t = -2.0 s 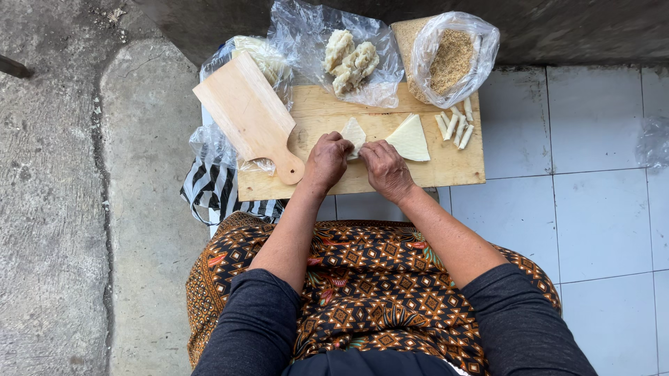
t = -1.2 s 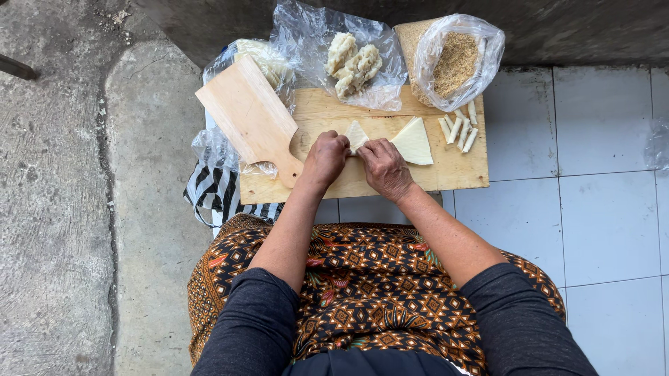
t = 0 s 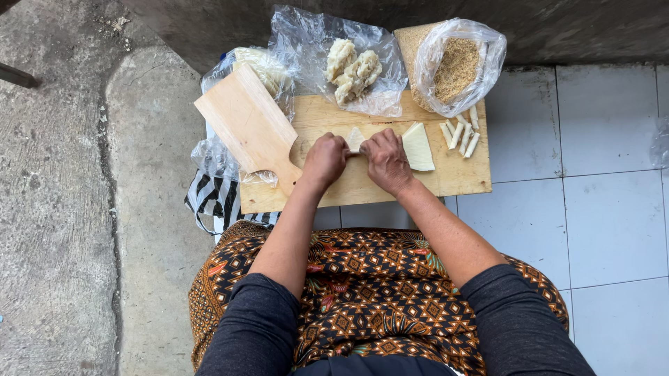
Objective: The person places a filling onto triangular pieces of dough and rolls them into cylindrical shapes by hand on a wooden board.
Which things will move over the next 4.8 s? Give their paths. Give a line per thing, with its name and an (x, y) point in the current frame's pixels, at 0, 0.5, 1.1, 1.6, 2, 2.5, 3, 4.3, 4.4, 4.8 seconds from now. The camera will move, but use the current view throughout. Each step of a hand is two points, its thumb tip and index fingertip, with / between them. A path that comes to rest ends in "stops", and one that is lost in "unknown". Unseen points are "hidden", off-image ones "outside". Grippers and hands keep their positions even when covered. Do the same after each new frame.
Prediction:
triangular dough wrapper: (354, 146) (355, 143) (355, 142) (354, 136) (349, 135) (358, 135) (471, 129) (457, 145) stops
left hand: (348, 149)/(345, 149) (344, 157)/(346, 152) (350, 147)/(348, 143) (353, 155)/(347, 129) (349, 153)/(347, 132) (323, 129)/(328, 115) (320, 135)/(318, 123) (345, 179)/(347, 162) (348, 181)/(349, 167) (364, 183)/(369, 177)
right hand: (366, 150)/(365, 148) (367, 156)/(361, 146) (362, 145)/(365, 143) (359, 155)/(364, 129) (359, 154)/(358, 125) (360, 137)/(363, 126) (471, 128)/(477, 126) (410, 150)/(408, 149) (408, 155)/(408, 151) (404, 162)/(407, 150)

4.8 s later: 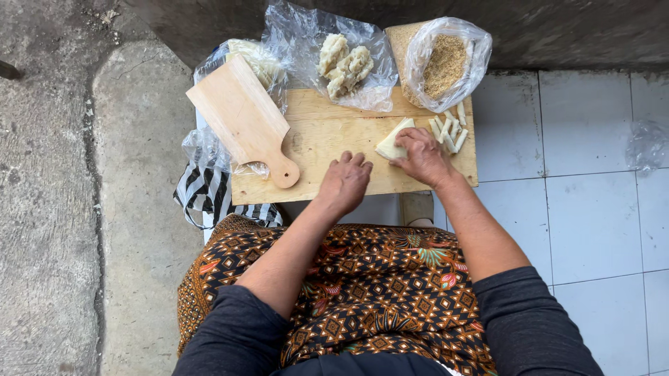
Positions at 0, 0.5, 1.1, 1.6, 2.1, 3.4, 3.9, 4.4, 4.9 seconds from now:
triangular dough wrapper: hidden hidden (398, 142) (403, 137) (403, 141) (352, 145) stops
left hand: (358, 179)/(363, 172) (377, 179)/(382, 161) (382, 174)/(391, 154) (403, 147)/(399, 148) (399, 144)/(401, 144) (336, 179)/(333, 170) (351, 179)/(357, 163) (351, 178)/(355, 168) (356, 175)/(355, 168)
right hand: (398, 158)/(400, 147) (399, 153)/(399, 149) (407, 147)/(402, 141) (409, 147)/(406, 143) (407, 149)/(409, 146) (450, 147)/(450, 146) (383, 103)/(364, 79) (388, 103)/(369, 89) (378, 147)/(365, 119)

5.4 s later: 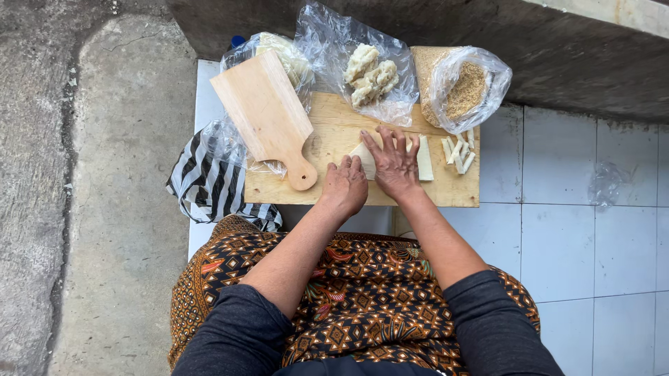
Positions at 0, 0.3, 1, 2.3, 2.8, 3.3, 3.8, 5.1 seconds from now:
pinch of brown filling: hidden hidden hidden hidden hidden hidden (466, 96) (362, 158)
left hand: (357, 181)/(356, 167) (357, 183)/(356, 168) (356, 180)/(354, 170) (359, 189)/(355, 176) (360, 193)/(351, 176) (361, 193)/(355, 177) (357, 168)/(344, 161) (338, 162)/(338, 155)
right hand: (391, 163)/(368, 136) (381, 161)/(372, 136) (406, 151)/(378, 153) (389, 165)/(371, 139) (459, 97)/(469, 77) (448, 100)/(477, 62) (466, 90)/(480, 74) (373, 161)/(363, 147)

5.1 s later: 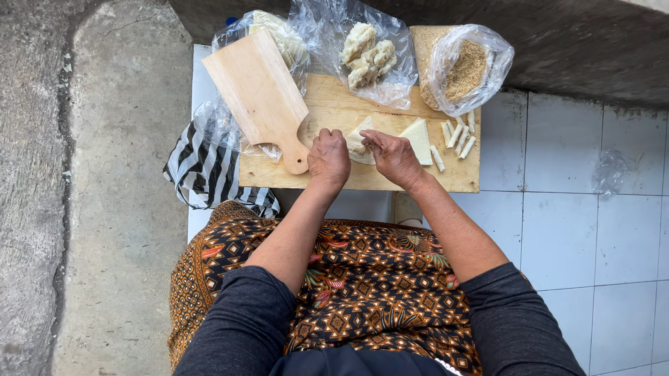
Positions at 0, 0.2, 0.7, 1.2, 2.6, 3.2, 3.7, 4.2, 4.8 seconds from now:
left hand: (337, 148)/(337, 140) (339, 152)/(340, 145) (341, 148)/(341, 141) (348, 144)/(347, 136) (352, 143)/(350, 136) (351, 147)/(348, 135) (351, 150)/(355, 152) (351, 150)/(354, 150) (345, 149)/(348, 148)
right hand: (372, 146)/(362, 131) (364, 145)/(360, 135) (367, 145)/(360, 135) (445, 85)/(447, 75) (368, 161)/(372, 154) (368, 165)/(367, 151) (368, 164)/(365, 153) (367, 153)/(371, 153) (369, 154)/(367, 146)

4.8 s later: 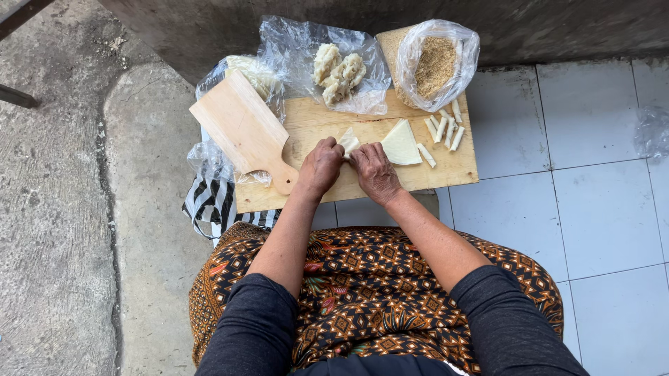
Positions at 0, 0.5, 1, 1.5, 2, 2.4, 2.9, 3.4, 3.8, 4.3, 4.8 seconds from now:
triangular dough wrapper: (349, 145) (347, 149) (349, 147) (347, 144) (349, 145) (348, 140) (347, 138) (350, 137) (346, 130) (369, 158) (423, 139)
left hand: (335, 159)/(338, 158) (336, 154)/(338, 153) (342, 155)/(339, 153) (337, 158)/(339, 156) (336, 148)/(342, 146) (340, 160)/(340, 153) (345, 160)/(339, 143) (345, 155)/(340, 135) (313, 149)/(312, 125) (363, 164)/(363, 161) (347, 154)/(345, 152)
right hand: (357, 160)/(354, 153) (355, 156)/(357, 152) (358, 152)/(359, 154) (359, 158)/(356, 153) (356, 148)/(359, 147) (356, 151)/(353, 146) (356, 157)/(353, 137) (352, 154)/(356, 127) (347, 140)/(350, 125) (377, 165)/(374, 167) (417, 143)/(422, 135)

